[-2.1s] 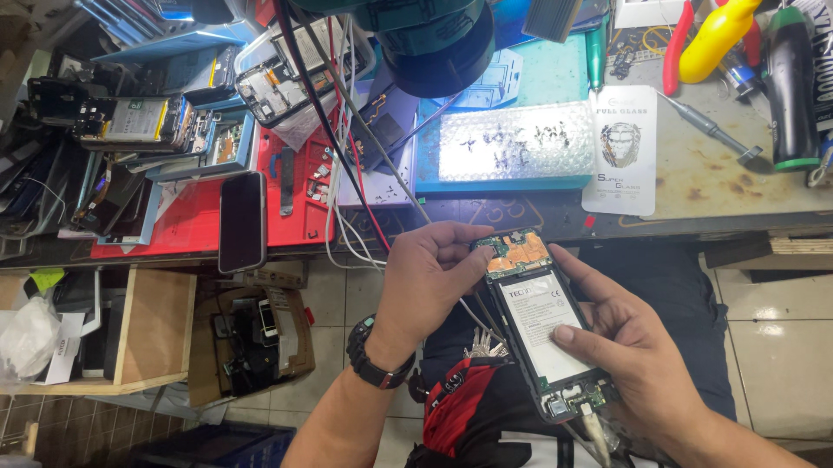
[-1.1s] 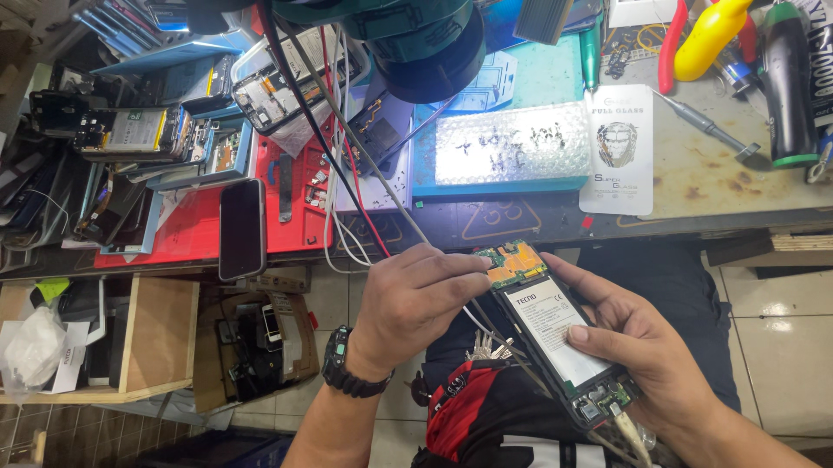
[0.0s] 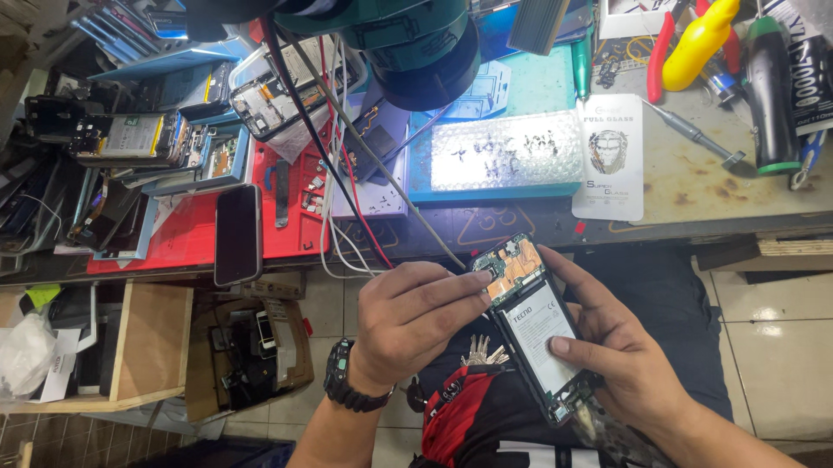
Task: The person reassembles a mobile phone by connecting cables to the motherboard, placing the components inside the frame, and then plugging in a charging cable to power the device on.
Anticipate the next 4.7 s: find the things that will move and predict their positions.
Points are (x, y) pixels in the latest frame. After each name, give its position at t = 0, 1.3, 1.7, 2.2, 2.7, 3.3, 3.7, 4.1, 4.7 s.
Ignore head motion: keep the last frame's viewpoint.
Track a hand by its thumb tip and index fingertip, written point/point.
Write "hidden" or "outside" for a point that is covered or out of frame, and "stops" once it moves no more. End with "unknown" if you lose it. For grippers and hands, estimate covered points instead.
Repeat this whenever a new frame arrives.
opened Tecno smartphone: (536, 328) (531, 326) (530, 326) (531, 331) (525, 331) (520, 332) stops
left hand: (469, 307)/(482, 296) (472, 298)/(470, 297) (471, 297)/(468, 298) (471, 300)/(471, 263) (469, 298)/(469, 266) (464, 293)/(467, 270) (465, 294)/(467, 266) (464, 294)/(468, 263) (464, 301)/(469, 259)
right hand: (554, 345)/(540, 255) (545, 352)/(554, 267) (545, 352)/(555, 268) (547, 353)/(548, 270) (543, 354)/(547, 273) (537, 355)/(548, 275) (535, 355)/(551, 275) (535, 351)/(547, 272) (533, 349)/(534, 270)

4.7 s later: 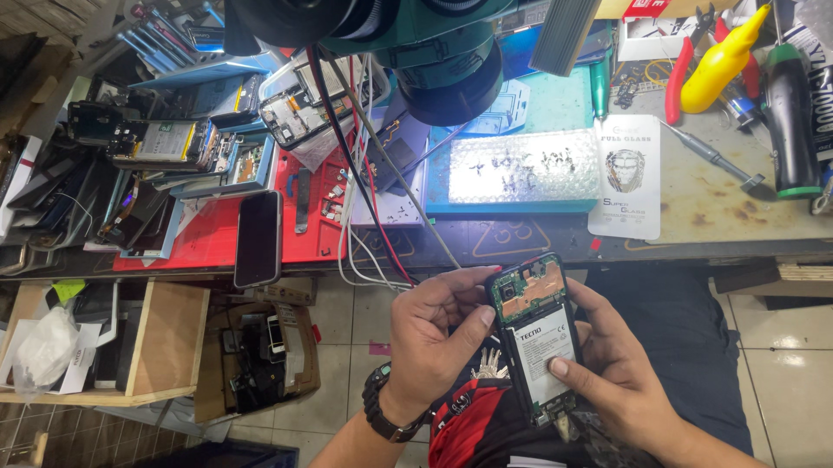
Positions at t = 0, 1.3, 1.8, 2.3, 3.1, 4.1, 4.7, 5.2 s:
opened Tecno smartphone: (540, 342) (541, 343) (543, 342) (542, 324) (541, 326) (535, 326) (540, 326) (582, 317)
left hand: (489, 311)/(495, 270) (489, 297)/(488, 260) (489, 295)/(491, 258) (498, 299)/(504, 276) (500, 302)/(504, 289) (494, 302)/(499, 291) (498, 305)/(500, 293) (567, 363)/(567, 292)
right hand: (556, 363)/(557, 284) (556, 361)/(550, 282) (555, 362)/(557, 281) (550, 357)/(578, 276) (548, 359)/(578, 282) (546, 359)/(571, 284) (549, 358)/(574, 281) (612, 355)/(567, 290)

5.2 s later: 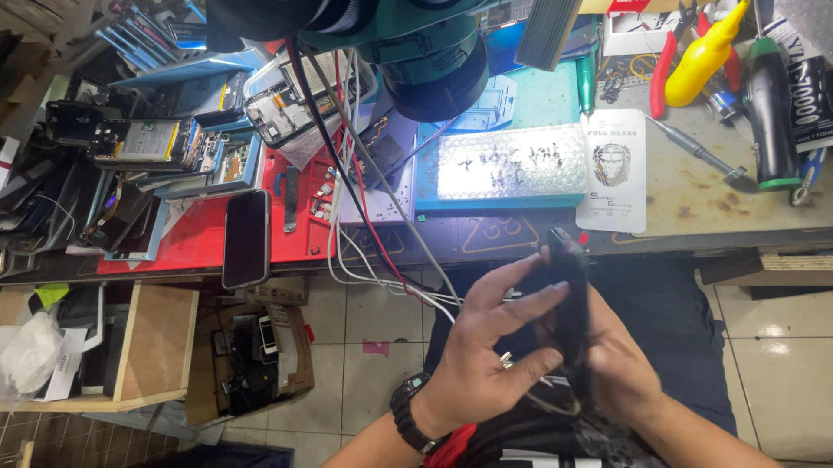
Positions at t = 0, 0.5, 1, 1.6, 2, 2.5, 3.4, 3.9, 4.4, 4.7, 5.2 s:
opened Tecno smartphone: (569, 312) (651, 280) (689, 290) (553, 311) (555, 327) (551, 337) (555, 342) (556, 366) stops
grey-white charging cable: (416, 237) (428, 257) (436, 253) (424, 239) stops
left hand: (554, 359)/(553, 288) (589, 382)/(563, 363) (599, 377)/(584, 370) (527, 310)/(529, 283) (527, 313)/(512, 277) (549, 316)/(548, 308) (509, 310)/(505, 271) (522, 332)/(526, 286) (527, 332)/(525, 283) (523, 333)/(518, 286) (523, 327)/(529, 307)
right hand: (599, 349)/(554, 285) (669, 317)/(598, 215) (688, 332)/(657, 208) (558, 350)/(579, 273) (581, 345)/(553, 309) (580, 352)/(549, 311) (600, 339)/(550, 313) (589, 367)/(559, 331) (592, 366)/(562, 328) (594, 370)/(565, 329) (597, 374)/(568, 331)

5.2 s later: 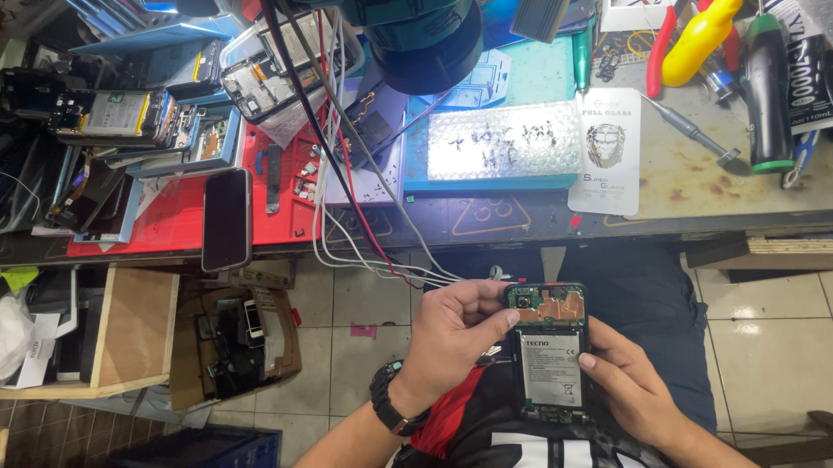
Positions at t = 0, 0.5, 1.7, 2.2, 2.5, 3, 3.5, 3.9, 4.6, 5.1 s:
left hand: (512, 314)/(518, 293) (515, 313)/(521, 291) (510, 314)/(512, 281) (517, 323)/(518, 285) (518, 321)/(520, 287) (524, 314)/(526, 307) (524, 313)/(526, 309) (527, 322)/(529, 305) (519, 307)/(520, 298) (512, 305)/(519, 293)
right hand: (584, 359)/(556, 316) (553, 333)/(564, 271) (527, 327)/(536, 284) (525, 329)/(538, 291) (528, 331)/(541, 295) (537, 328)/(545, 295) (539, 326)/(547, 298) (540, 322)/(548, 294) (528, 321)/(540, 284) (527, 316)/(538, 282)

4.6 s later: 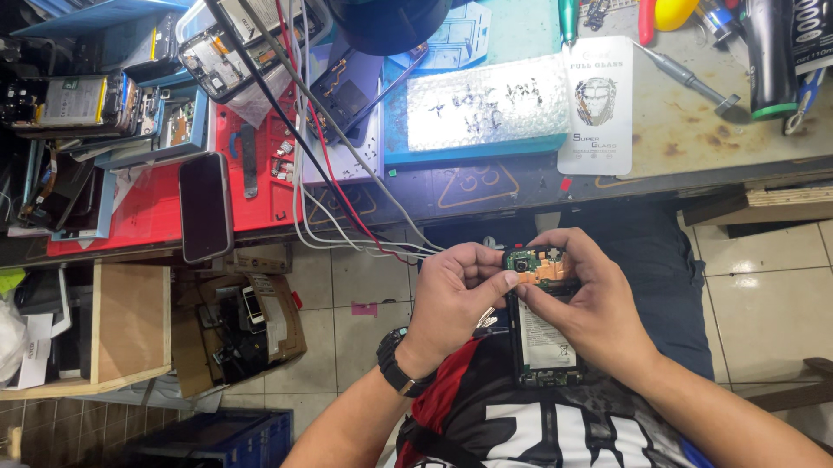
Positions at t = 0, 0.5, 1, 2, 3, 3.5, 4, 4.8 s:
opened Tecno smartphone: (544, 322) (544, 322) (542, 324) (548, 314) (556, 306) (549, 308) (546, 327) (538, 314)
left hand: (512, 274)/(514, 264) (506, 272)/(513, 259) (505, 279)/(511, 263) (514, 286)/(521, 259) (520, 277)/(529, 254) (520, 286)/(521, 270) (514, 286)/(515, 280) (519, 283)/(506, 271)
right hand: (523, 288)/(534, 249) (521, 283)/(532, 247) (518, 285)/(530, 249) (528, 288)/(543, 247) (534, 280)/(554, 241) (527, 290)/(546, 256) (532, 297)/(540, 267) (561, 273)/(547, 258)

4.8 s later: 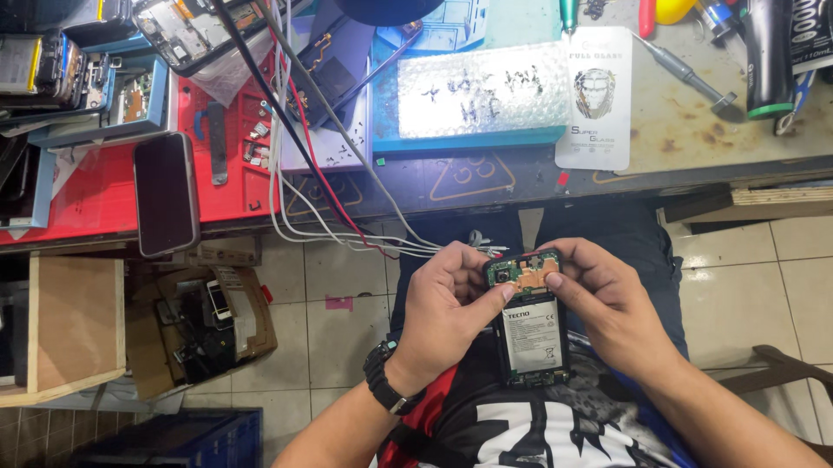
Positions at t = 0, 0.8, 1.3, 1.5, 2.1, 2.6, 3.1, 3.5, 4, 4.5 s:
opened Tecno smartphone: (528, 319) (534, 323) (522, 312) stops
left hand: (510, 286)/(497, 273) (512, 285)/(514, 264) (501, 281)/(495, 250) (493, 273)/(486, 243) (520, 299)/(513, 258) (521, 301)/(510, 281) stops
right hand: (552, 276)/(537, 260) (566, 271)/(550, 271) (549, 302)/(535, 250) (534, 312)/(523, 264) (541, 321)/(543, 276) (539, 327)/(539, 286) (538, 326)/(537, 287) (538, 328)/(538, 297) stops

